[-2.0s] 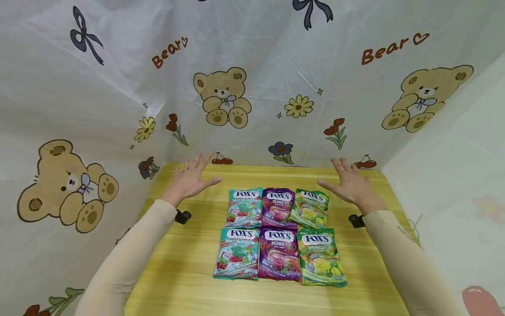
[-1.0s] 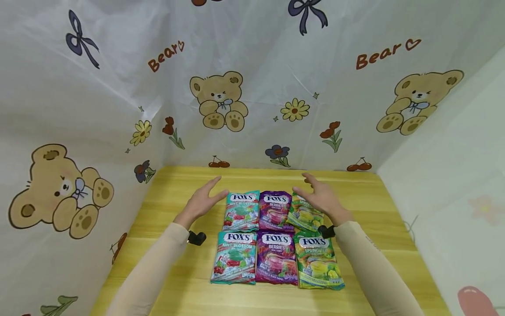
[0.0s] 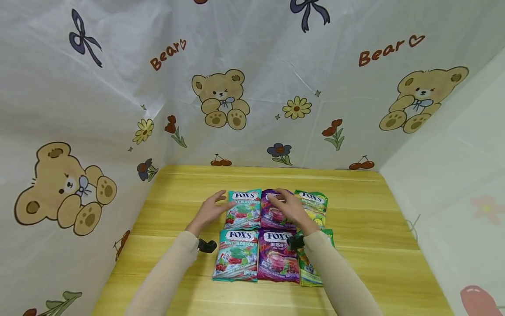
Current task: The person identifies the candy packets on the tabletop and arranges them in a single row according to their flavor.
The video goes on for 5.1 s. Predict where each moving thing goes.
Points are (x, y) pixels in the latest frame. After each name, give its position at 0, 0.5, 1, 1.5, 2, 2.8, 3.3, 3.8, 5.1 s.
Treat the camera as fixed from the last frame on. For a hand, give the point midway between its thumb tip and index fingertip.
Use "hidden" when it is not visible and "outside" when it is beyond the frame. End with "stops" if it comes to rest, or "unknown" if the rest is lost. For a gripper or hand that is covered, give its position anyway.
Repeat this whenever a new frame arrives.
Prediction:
teal Fox's mint candy packet: (244, 209) (244, 209) (243, 209) (242, 209) (241, 209) (236, 202) (223, 195) (215, 187) (208, 180)
left hand: (232, 197) (233, 201) (233, 206) (232, 207) (232, 205) (226, 198) (214, 193) (207, 187) (200, 186)
right hand: (274, 194) (266, 199) (259, 204) (257, 206) (257, 204) (250, 196) (238, 194) (229, 191) (220, 196)

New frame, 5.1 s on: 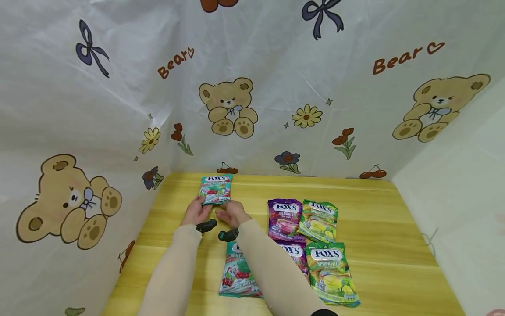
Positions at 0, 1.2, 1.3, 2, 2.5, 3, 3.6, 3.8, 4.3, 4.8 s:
left hand: (206, 194) (189, 203) (190, 204) (222, 231) (223, 244) (224, 256) (226, 261) stops
right hand: (226, 204) (236, 208) (238, 209) (266, 236) (281, 254) (279, 263) (273, 272) (272, 272) (270, 269) (267, 266)

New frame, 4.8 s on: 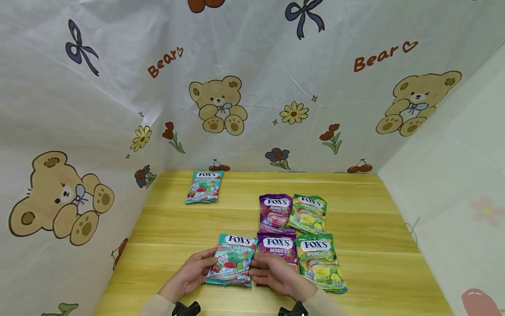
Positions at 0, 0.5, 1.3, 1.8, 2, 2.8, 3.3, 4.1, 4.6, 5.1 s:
teal Fox's mint candy packet: (232, 260) (231, 252) (236, 236) (236, 221) (236, 214) (234, 202) (235, 192) (237, 187) stops
left hand: (221, 253) (220, 248) (224, 235) (224, 221) (224, 214) (222, 204) (223, 196) stops
right hand: (258, 258) (255, 252) (255, 240) (253, 226) (253, 219) (251, 207) (251, 197) (252, 192) (249, 194) (248, 196)

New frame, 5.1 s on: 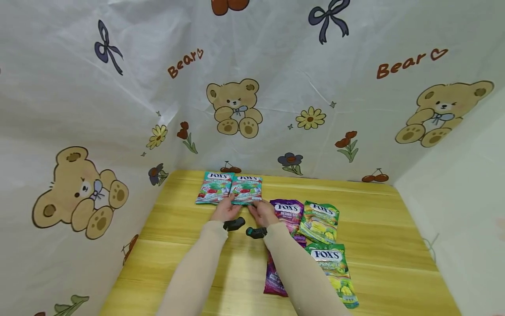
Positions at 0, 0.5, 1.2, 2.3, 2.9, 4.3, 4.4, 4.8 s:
left hand: (236, 196) (237, 202) (240, 213) (266, 225) stops
right hand: (258, 200) (259, 203) (264, 210) (300, 219) (307, 222) (305, 227) (305, 227) (300, 225)

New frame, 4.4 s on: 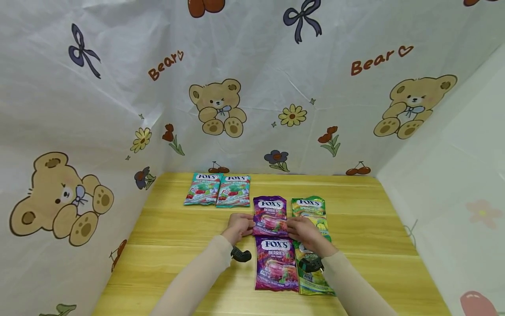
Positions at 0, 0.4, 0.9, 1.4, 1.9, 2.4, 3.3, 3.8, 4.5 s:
purple Fox's berries candy packet: (271, 216) (269, 216) (270, 215) (269, 215) (272, 214) (271, 203) (266, 185) stops
left hand: (258, 221) (257, 221) (258, 219) (258, 218) (260, 216) (259, 205) (255, 186) (253, 190) (253, 194)
right hand: (291, 221) (287, 220) (288, 217) (288, 214) (290, 212) (288, 203) (282, 188) (279, 190) (280, 196)

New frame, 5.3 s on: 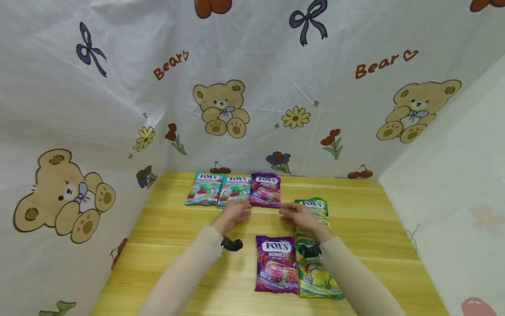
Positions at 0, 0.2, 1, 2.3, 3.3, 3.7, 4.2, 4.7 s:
purple Fox's berries candy packet: (277, 264) (277, 264) (277, 264) (272, 262) (270, 264) (273, 259) (276, 249) (284, 231)
left hand: (252, 204) (253, 213) (253, 255) (256, 258) (260, 256) (262, 252) (265, 242) (271, 223)
right hand: (286, 210) (287, 219) (297, 253) (295, 261) (291, 261) (288, 258) (290, 251) (295, 235)

